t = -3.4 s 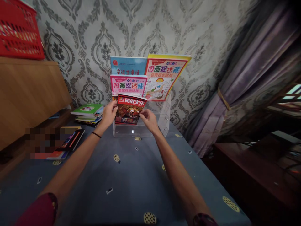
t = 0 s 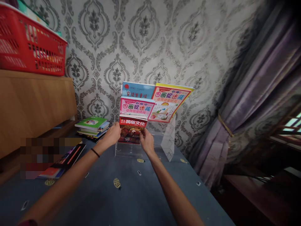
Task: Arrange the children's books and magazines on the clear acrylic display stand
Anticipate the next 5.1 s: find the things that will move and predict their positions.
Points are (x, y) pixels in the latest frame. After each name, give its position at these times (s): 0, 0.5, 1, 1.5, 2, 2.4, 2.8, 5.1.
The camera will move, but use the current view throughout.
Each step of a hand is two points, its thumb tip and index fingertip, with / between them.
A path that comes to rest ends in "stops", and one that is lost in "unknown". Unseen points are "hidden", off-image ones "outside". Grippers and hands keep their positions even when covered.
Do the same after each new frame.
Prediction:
left hand: (119, 129)/(120, 128) (119, 131)/(119, 124) (121, 128)/(120, 115) (120, 129)/(121, 115) (119, 134)/(122, 123) (118, 136)/(122, 128) (119, 138)/(121, 128) unknown
right hand: (141, 133)/(139, 130) (139, 136)/(139, 130) (139, 127)/(142, 120) (138, 129)/(140, 121) (138, 133)/(138, 128) (138, 136)/(137, 132) (137, 136)/(137, 132) (131, 161)/(131, 158)

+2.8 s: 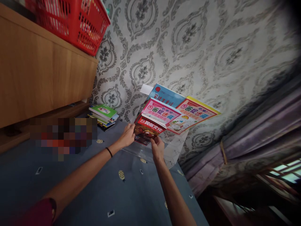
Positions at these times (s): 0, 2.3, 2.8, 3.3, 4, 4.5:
black and red landmarks book (名胜典故): (80, 135) (80, 135) (80, 135) (80, 135) (93, 154) (121, 189)
right hand: (151, 138)/(149, 134) (141, 159)/(139, 156) (141, 160)/(138, 157) (139, 160)/(137, 157) (137, 162)/(133, 158) (128, 170)/(124, 163)

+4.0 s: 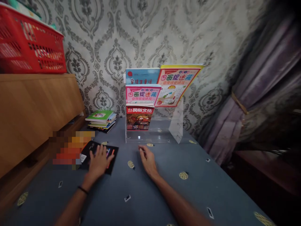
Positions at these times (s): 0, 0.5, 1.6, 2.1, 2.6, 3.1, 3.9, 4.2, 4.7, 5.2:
black and red landmarks book (名胜典故): (99, 157) (128, 176) (130, 172) (132, 171) (133, 168) (133, 172) (133, 172) (130, 172) (130, 168) (135, 159)
left hand: (110, 154)/(106, 147) (133, 171)/(139, 164) (118, 164)/(121, 155) (123, 167)/(127, 160) (131, 167)/(140, 160) (122, 166)/(126, 155) (123, 164)/(124, 155) (137, 192)/(138, 171) (132, 182)/(136, 174) (131, 157)/(134, 159)
right hand: (140, 149)/(137, 147) (132, 159)/(127, 154) (122, 170)/(125, 156) (138, 167)/(140, 155) (139, 166)/(140, 154) (138, 167)/(140, 155) (141, 191)/(139, 169) (141, 190)/(138, 172) (144, 180)/(141, 172) (154, 157)/(151, 156)

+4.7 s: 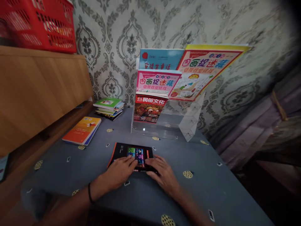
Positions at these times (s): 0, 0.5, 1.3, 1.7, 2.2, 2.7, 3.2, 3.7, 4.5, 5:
black and red landmarks book (名胜典故): (132, 157) (138, 150) (132, 161) (133, 160) (134, 160) (134, 160) (133, 159) (132, 163) stops
left hand: (132, 170)/(138, 163) (134, 147)/(138, 149) (126, 147)/(130, 143) (126, 147)/(130, 143) (132, 148)/(135, 143) (141, 169)/(150, 170) (135, 152)/(141, 149) (133, 148)/(136, 144) (130, 146)/(133, 141) (129, 137)/(129, 137)
right hand: (145, 170)/(143, 163) (160, 150)/(156, 149) (129, 152)/(125, 144) (140, 150)/(138, 143) (146, 148)/(141, 142) (146, 145)/(142, 140) (145, 146)/(142, 141) (106, 195)/(102, 186) (136, 164)/(134, 151) (138, 153)/(144, 140)

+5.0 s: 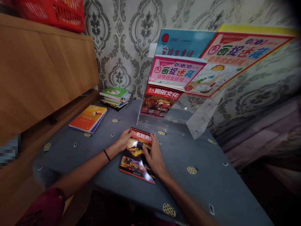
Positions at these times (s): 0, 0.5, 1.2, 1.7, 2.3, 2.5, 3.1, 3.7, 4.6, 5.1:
black and red landmarks book (名胜典故): (138, 154) (145, 142) (145, 137) (145, 135) (147, 132) (147, 132) (153, 118) (171, 96) (169, 97) (167, 94)
left hand: (135, 129)/(135, 129) (136, 116)/(137, 122) (132, 126)/(135, 129) (130, 130)/(127, 121) (138, 132)/(139, 127) (138, 132)/(139, 126) (141, 120)/(139, 118) (153, 98)/(153, 93) (152, 99)/(153, 97) (151, 98)/(151, 97)
right hand: (144, 145)/(150, 133) (161, 132)/(156, 128) (160, 142)/(159, 134) (164, 137)/(155, 133) (163, 132)/(159, 137) (162, 132)/(158, 137) (167, 122)/(163, 124) (190, 100)/(183, 97) (185, 102)/(179, 97) (178, 104)/(176, 97)

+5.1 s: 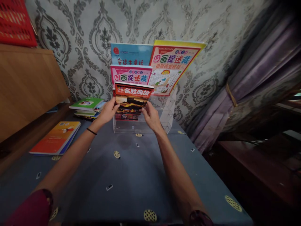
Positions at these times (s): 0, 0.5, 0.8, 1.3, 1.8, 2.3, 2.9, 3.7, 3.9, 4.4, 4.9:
black and red landmarks book (名胜典故): (131, 100) (132, 99) (132, 99) (127, 106) (127, 105) (127, 106) (127, 107) stops
left hand: (118, 105)/(118, 104) (120, 97)/(115, 82) (118, 97)/(118, 82) (110, 102)/(114, 90) (111, 102)/(113, 88) (111, 101)/(116, 85) (108, 99)/(116, 88) (113, 104)/(114, 102) (113, 105)/(115, 105) (112, 106)/(115, 106) (113, 107)/(115, 103)
right hand: (141, 107)/(140, 101) (140, 109)/(140, 101) (139, 109)/(140, 100) (137, 114)/(137, 102) (138, 114)/(139, 104) (139, 114)/(138, 112) (140, 115)/(138, 114) (139, 104)/(137, 106) (139, 106)/(137, 110) stops

